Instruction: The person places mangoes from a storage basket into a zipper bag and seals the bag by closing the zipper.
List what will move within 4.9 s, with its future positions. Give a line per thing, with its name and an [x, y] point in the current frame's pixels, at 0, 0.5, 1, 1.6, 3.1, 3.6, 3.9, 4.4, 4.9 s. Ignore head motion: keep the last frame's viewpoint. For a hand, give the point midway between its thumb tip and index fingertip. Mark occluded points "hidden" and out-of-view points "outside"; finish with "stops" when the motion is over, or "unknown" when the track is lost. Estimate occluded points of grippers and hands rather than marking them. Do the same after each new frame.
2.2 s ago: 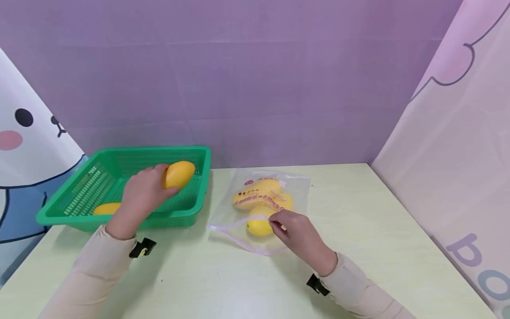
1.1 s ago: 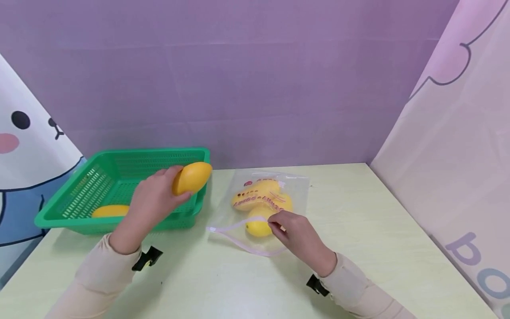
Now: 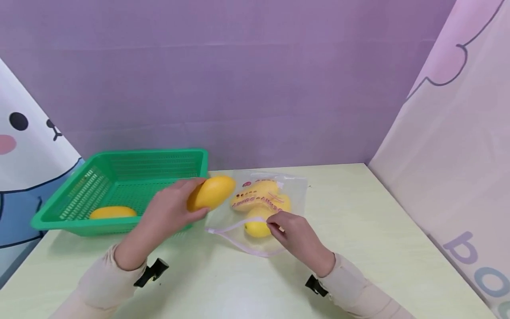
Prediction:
yellow mango: [211, 193] [221, 206] [229, 218] [236, 233] [256, 244] [259, 243] [260, 243] [260, 239] [261, 236]
left hand: [204, 196] [214, 208] [222, 221] [228, 235] [249, 248] [254, 247] [255, 247] [256, 242] [259, 238]

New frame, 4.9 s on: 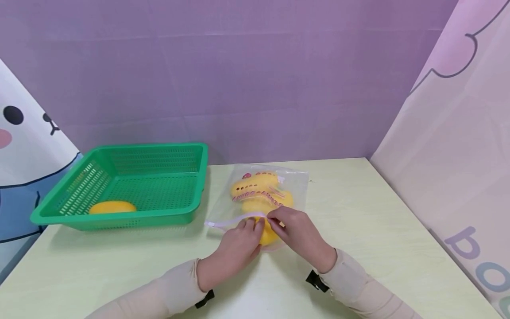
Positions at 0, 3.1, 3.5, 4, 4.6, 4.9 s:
yellow mango: [255, 184] [254, 174] stops
yellow mango: [268, 204] [268, 193] stops
left hand: [260, 234] [268, 214] [268, 216] [270, 224] [266, 236] [264, 237]

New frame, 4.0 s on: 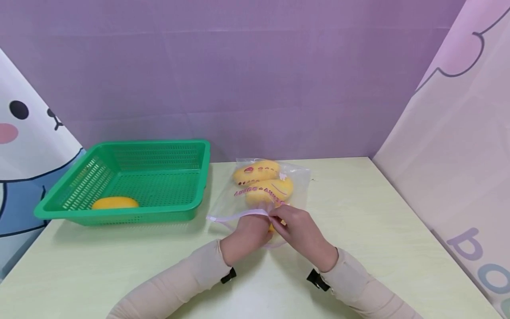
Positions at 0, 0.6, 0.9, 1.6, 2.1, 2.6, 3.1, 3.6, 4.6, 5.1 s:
left hand: [271, 222] [267, 234] [265, 235] [255, 240] [241, 241] [228, 224] [209, 208] [185, 195] [151, 186] [141, 184]

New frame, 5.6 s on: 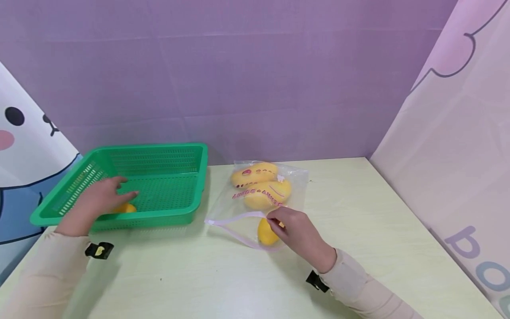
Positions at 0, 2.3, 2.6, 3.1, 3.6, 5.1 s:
yellow mango: [113, 210] hidden [115, 209] [115, 206] [113, 204] [129, 169]

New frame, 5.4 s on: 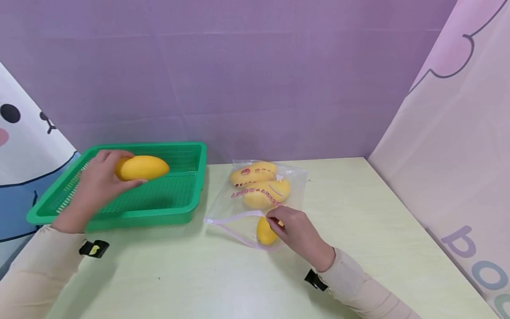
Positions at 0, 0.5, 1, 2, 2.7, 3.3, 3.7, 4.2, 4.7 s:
yellow mango: [270, 228] [270, 228] [270, 228] [270, 228] [270, 228] [270, 223] [271, 220] [273, 217] [275, 215]
yellow mango: [143, 168] [164, 175] [178, 183] [221, 225] [245, 243] [254, 242] [255, 237] [256, 233] [259, 232]
left hand: [136, 170] [157, 179] [173, 188] [217, 230] [243, 247] [252, 246] [253, 242] [255, 238] [258, 237]

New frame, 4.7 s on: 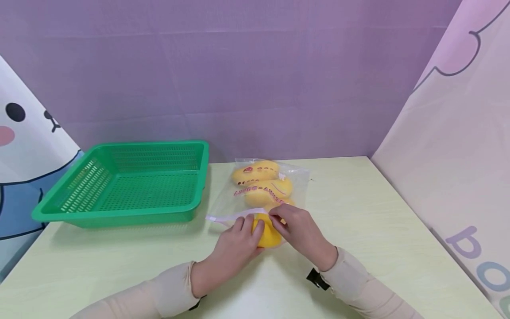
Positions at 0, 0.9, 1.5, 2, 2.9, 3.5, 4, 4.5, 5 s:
yellow mango: [261, 231] [265, 228] [265, 228] [261, 230] [242, 231] [241, 226] [246, 225] [256, 226] [255, 221]
left hand: [261, 236] [266, 230] [266, 229] [259, 233] [234, 227] [234, 225] [248, 230] [266, 242] [263, 232]

